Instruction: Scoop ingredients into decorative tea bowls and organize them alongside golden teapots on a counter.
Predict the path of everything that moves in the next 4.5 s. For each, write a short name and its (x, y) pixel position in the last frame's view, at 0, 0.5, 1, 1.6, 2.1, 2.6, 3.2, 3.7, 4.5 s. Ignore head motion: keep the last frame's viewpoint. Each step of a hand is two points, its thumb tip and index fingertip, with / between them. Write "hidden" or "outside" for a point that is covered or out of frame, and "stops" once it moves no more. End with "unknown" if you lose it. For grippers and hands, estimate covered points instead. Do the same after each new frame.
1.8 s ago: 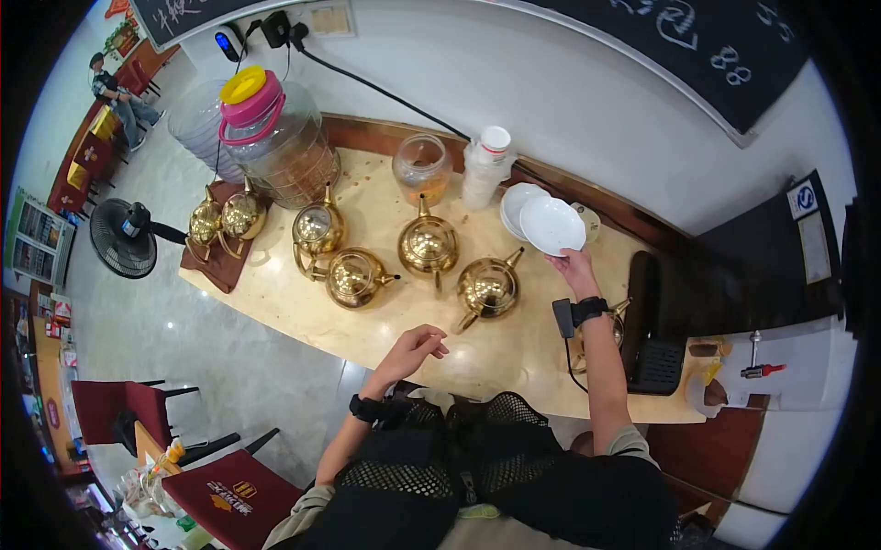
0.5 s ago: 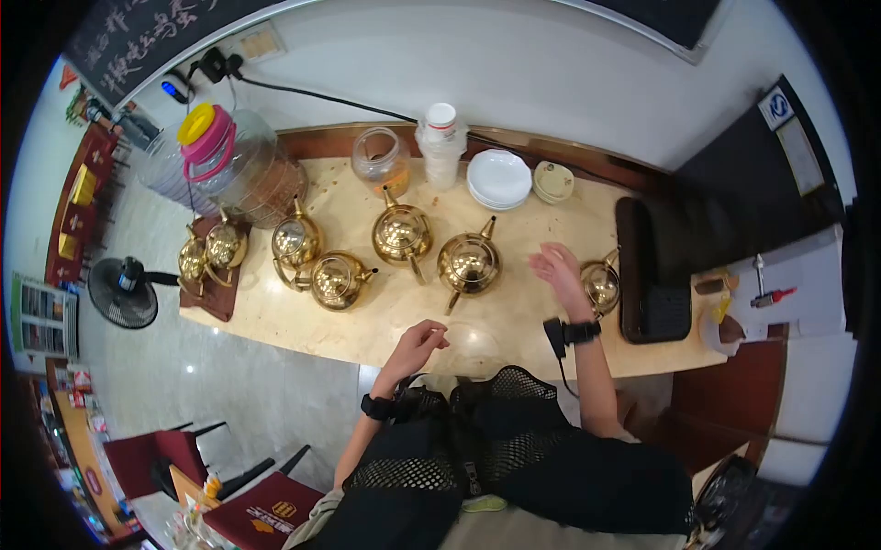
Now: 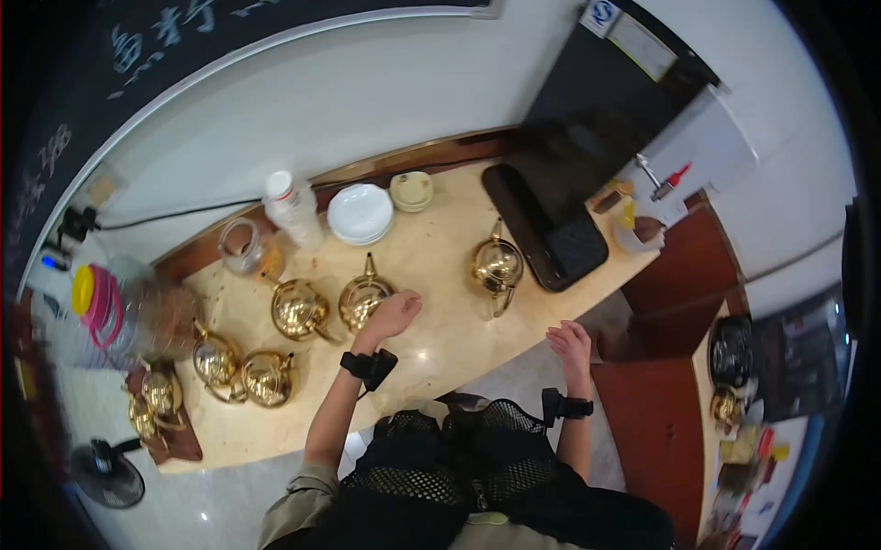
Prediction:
golden teapot: (497, 264) (497, 264) (502, 263) (500, 264) (500, 265) (556, 296) (565, 308) (534, 272) (485, 251)
white saucer: (359, 213) (359, 213) (359, 213) (360, 214) (360, 217) (461, 241) (480, 255) stops
left hand: (420, 305)/(419, 298) (405, 274)/(397, 270) (365, 230)/(363, 245) (356, 236)/(364, 234) (359, 235)/(359, 232) (445, 264)/(448, 260) (470, 277)/(471, 277) (473, 294)/(473, 298) (362, 372)/(367, 369)
right hand: (566, 326)/(563, 322) (518, 290)/(512, 293) (504, 276)/(499, 295) (501, 283)/(498, 292) (509, 282)/(504, 291) (566, 317)/(567, 333) (575, 332)/(576, 347) (545, 295)/(547, 308) (500, 265)/(502, 274)

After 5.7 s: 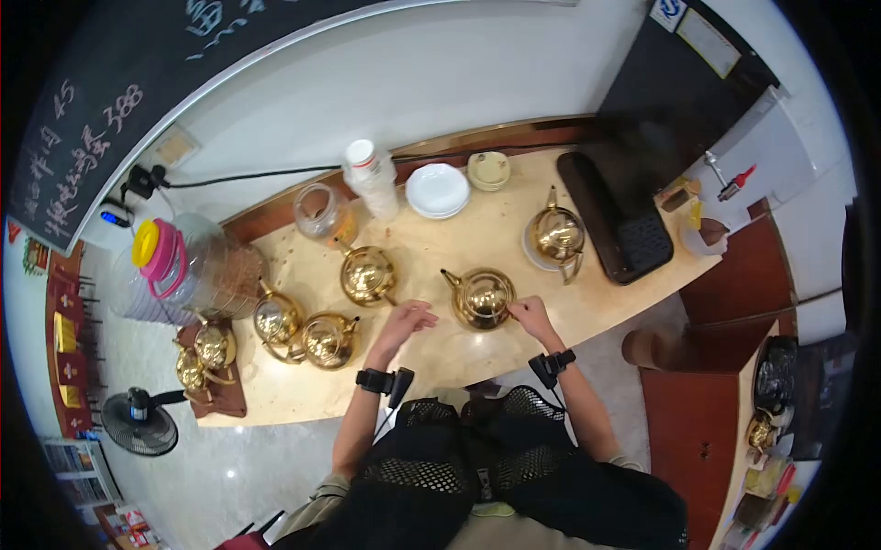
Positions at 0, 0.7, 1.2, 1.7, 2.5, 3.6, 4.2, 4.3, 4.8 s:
golden teapot: (483, 298) (535, 306) (535, 304) (544, 310) (561, 327) (491, 267) stops
white saucer: (438, 190) (437, 189) (432, 189) (469, 249) (491, 268) stops
left hand: (423, 308)/(430, 307) (429, 200)/(429, 215) (414, 200)/(420, 207) (447, 264)/(449, 261) (477, 289)/(477, 289) (370, 349)/(377, 350) (388, 307)/(393, 304) (388, 297)/(395, 298) (385, 317)/(384, 325)
right hand: (509, 304)/(517, 318) (556, 325)/(558, 337) (556, 324)/(556, 337) (572, 332)/(576, 351) (590, 351)/(595, 366) (507, 281)/(510, 297) (497, 270)/(506, 262) (471, 255)/(473, 250) (438, 207)/(432, 220)

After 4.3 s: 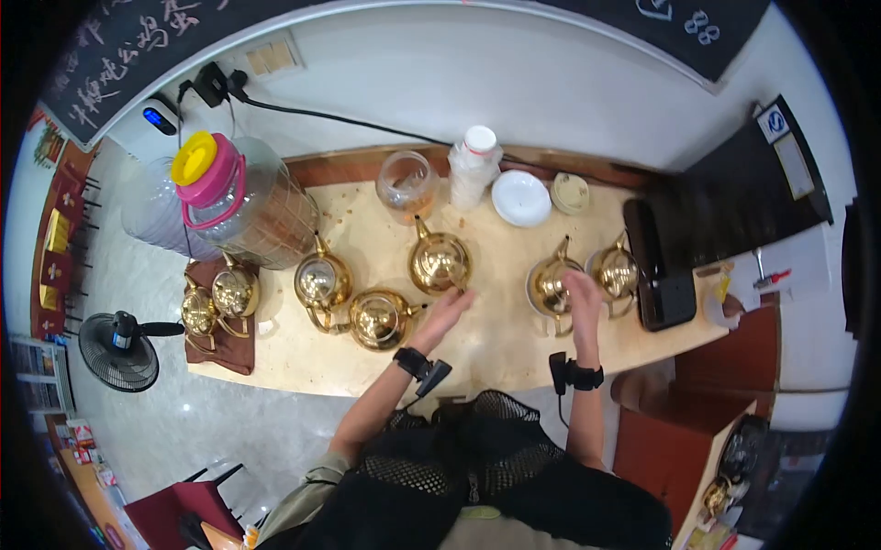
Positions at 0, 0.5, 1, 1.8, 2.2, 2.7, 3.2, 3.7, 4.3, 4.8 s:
golden teapot: (439, 263) (440, 276) (441, 281) (440, 282) (439, 282) (438, 283) (440, 283) (445, 299) (437, 288) (432, 298)
white saucer: (520, 198) (520, 198) (521, 197) (522, 197) (521, 197) (521, 196) (522, 198) (492, 266) (497, 282) (482, 289)
left hand: (471, 294)/(471, 294) (457, 311)/(451, 319) (456, 320)/(453, 319) (454, 321)/(453, 320) (455, 322)/(452, 321) (453, 324)/(449, 322) (452, 322)/(450, 321) (453, 326)/(460, 332) (440, 329)/(449, 334) (435, 338)/(444, 342)
right hand: (570, 277)/(568, 272) (518, 213)/(507, 224) (517, 216)/(511, 223) (527, 219)/(531, 227) (529, 217)/(530, 222) (535, 213)/(533, 215) (537, 216)/(539, 206) (509, 290)/(513, 277) (510, 306)/(513, 290) (498, 308)/(503, 291)

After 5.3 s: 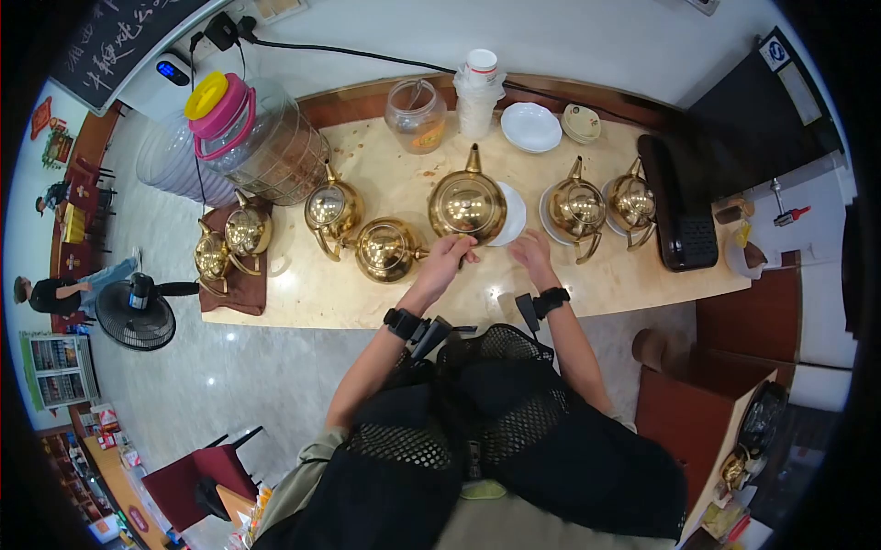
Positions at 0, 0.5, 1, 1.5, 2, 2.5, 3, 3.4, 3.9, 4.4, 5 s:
golden teapot: (467, 208) (494, 210) stops
golden teapot: (387, 249) (387, 249) (387, 249) (387, 249) (387, 249) (387, 249) (387, 249) (387, 249) (387, 249) (391, 252) (347, 274)
white saucer: (530, 126) (530, 126) (530, 126) (530, 126) (530, 126) (529, 126) (532, 127) (540, 116) (552, 125) (533, 145) (417, 182)
left hand: (468, 238)/(477, 245) (502, 234)/(510, 239) (507, 228)/(511, 237) (459, 269)/(461, 267) (420, 266)/(413, 258) (437, 248)/(432, 238) (435, 265)/(435, 263) (440, 269)/(434, 259) (398, 241)/(392, 231) (363, 263)/(360, 275) (311, 300)/(318, 313)
right hand: (520, 239)/(524, 230) (563, 297)/(562, 291) (558, 305)/(557, 299) (555, 184)/(550, 180) (544, 141)/(540, 147) (543, 146)/(541, 152) (543, 151)/(541, 147) (553, 136)/(553, 137) (567, 149)/(562, 147) (556, 179)/(551, 172) (436, 212)/(435, 201)

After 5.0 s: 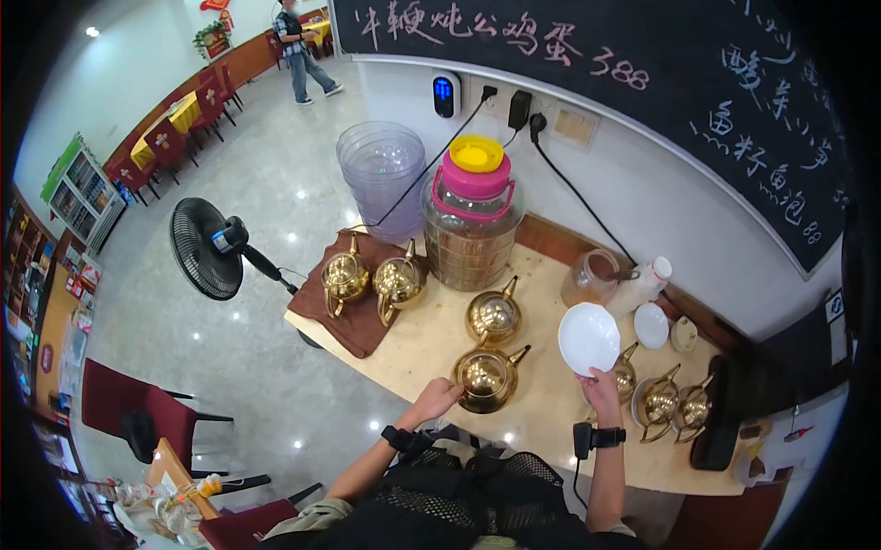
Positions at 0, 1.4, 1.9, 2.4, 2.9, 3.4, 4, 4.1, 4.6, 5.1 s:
golden teapot: (485, 378) (509, 368) (557, 357) stops
white saucer: (589, 340) (553, 363) stops
white saucer: (651, 326) (651, 326) (651, 326) (651, 326) (651, 326) (651, 326) (651, 326) (648, 326) (652, 323) (671, 343)
left hand: (463, 388)/(456, 400) (488, 377)/(480, 393) (546, 370)/(545, 382) (559, 370)/(557, 385) (529, 379)/(528, 386) (485, 342)/(481, 339) (501, 358)/(495, 346) (502, 357)/(496, 345) (510, 353)/(505, 349) (494, 341)/(501, 353)
right hand: (591, 369)/(590, 359) (558, 386)/(555, 384) (582, 429)/(582, 426) (594, 418)/(599, 414) (604, 420)/(607, 418) (664, 388)/(663, 387) (653, 349)/(652, 348) (651, 341)/(646, 342) (649, 342)/(648, 338) (673, 367)/(669, 359)

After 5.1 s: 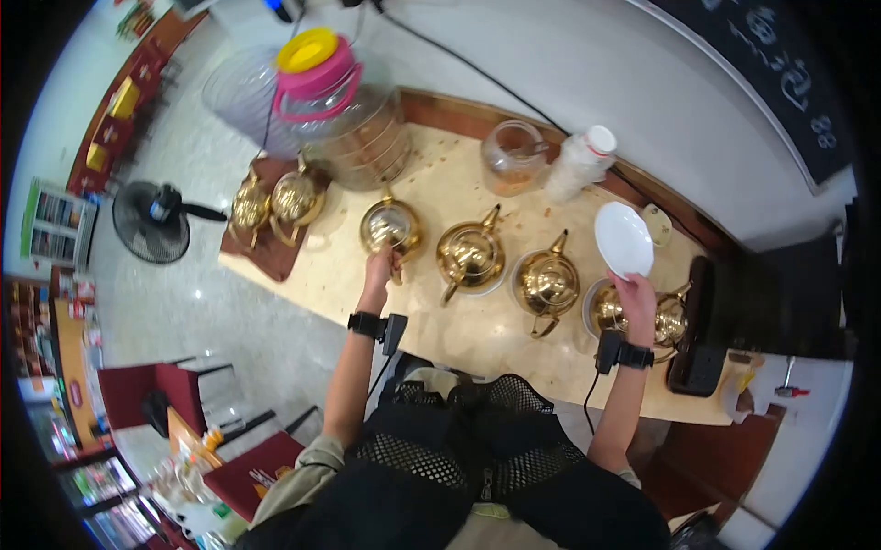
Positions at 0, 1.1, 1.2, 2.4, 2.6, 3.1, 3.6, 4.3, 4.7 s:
golden teapot with silvery lid: (391, 228) (302, 269) (304, 269) (352, 232) (372, 226) (387, 227) stops
white saucer: (624, 241) (377, 239) (381, 238) (390, 233) stops
left hand: (387, 245)/(398, 258) (292, 288)/(297, 303) (295, 289)/(300, 303) (330, 252)/(334, 263) (351, 243)/(357, 252) (372, 244)/(377, 254) (353, 244)/(359, 251) (336, 316)/(338, 311) (367, 312)/(370, 309)
right hand: (627, 273)/(624, 261) (387, 264)/(395, 244) (392, 264)/(399, 245) (415, 281)/(429, 274) (421, 292)/(430, 284) (454, 356)/(456, 349) (544, 360)/(548, 353) (658, 247)/(659, 246) (659, 241)/(664, 243)

